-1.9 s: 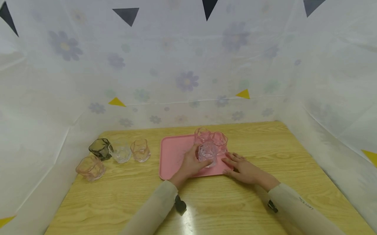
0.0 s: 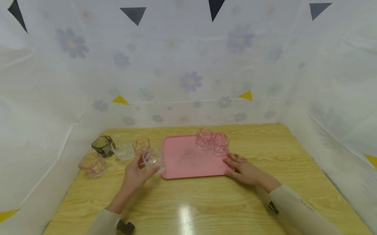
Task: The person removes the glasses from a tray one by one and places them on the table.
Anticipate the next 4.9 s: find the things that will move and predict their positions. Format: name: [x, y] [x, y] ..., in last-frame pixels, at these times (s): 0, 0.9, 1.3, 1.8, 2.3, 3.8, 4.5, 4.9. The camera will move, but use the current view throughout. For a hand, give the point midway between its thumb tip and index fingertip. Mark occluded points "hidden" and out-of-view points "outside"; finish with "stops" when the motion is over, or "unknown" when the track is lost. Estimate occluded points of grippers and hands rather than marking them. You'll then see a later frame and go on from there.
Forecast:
clear faceted glass: [154, 160] [119, 167] [115, 167] [113, 166] [112, 166] hidden [114, 167] [114, 167]
left hand: [155, 159] [121, 165] [116, 165] [115, 165] [114, 164] [139, 148] [182, 140] [195, 139]

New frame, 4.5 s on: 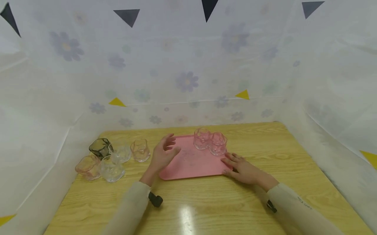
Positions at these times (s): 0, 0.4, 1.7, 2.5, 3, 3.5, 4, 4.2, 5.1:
pink faceted glass: [202, 138] [202, 138] [201, 138] [195, 138] [182, 141] [166, 149] [150, 159] [145, 161] [135, 166]
left hand: [179, 140] [193, 139] [203, 138] [197, 137] [183, 141] [167, 150] [153, 158] [148, 161] [135, 167]

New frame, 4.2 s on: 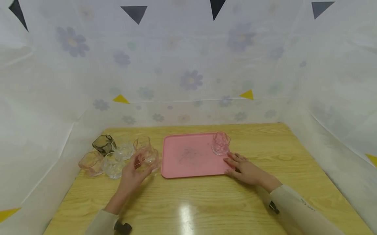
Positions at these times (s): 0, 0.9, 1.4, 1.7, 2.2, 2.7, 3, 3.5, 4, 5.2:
pink faceted glass: [148, 159] [138, 164] stops
left hand: [151, 159] [138, 165] [138, 164] [137, 165] [136, 164] [138, 156] [154, 150] [182, 144] [201, 141] [221, 140]

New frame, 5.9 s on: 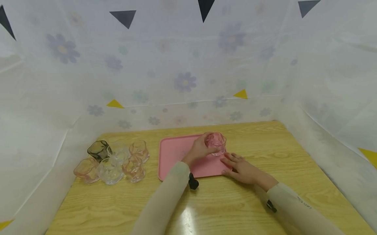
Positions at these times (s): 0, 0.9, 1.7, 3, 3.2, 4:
pink faceted glass: [216, 144] [212, 144] [189, 157] [131, 189] [123, 192] [105, 194]
left hand: [218, 140] [215, 140] [192, 155] [132, 186] [124, 188] [105, 191]

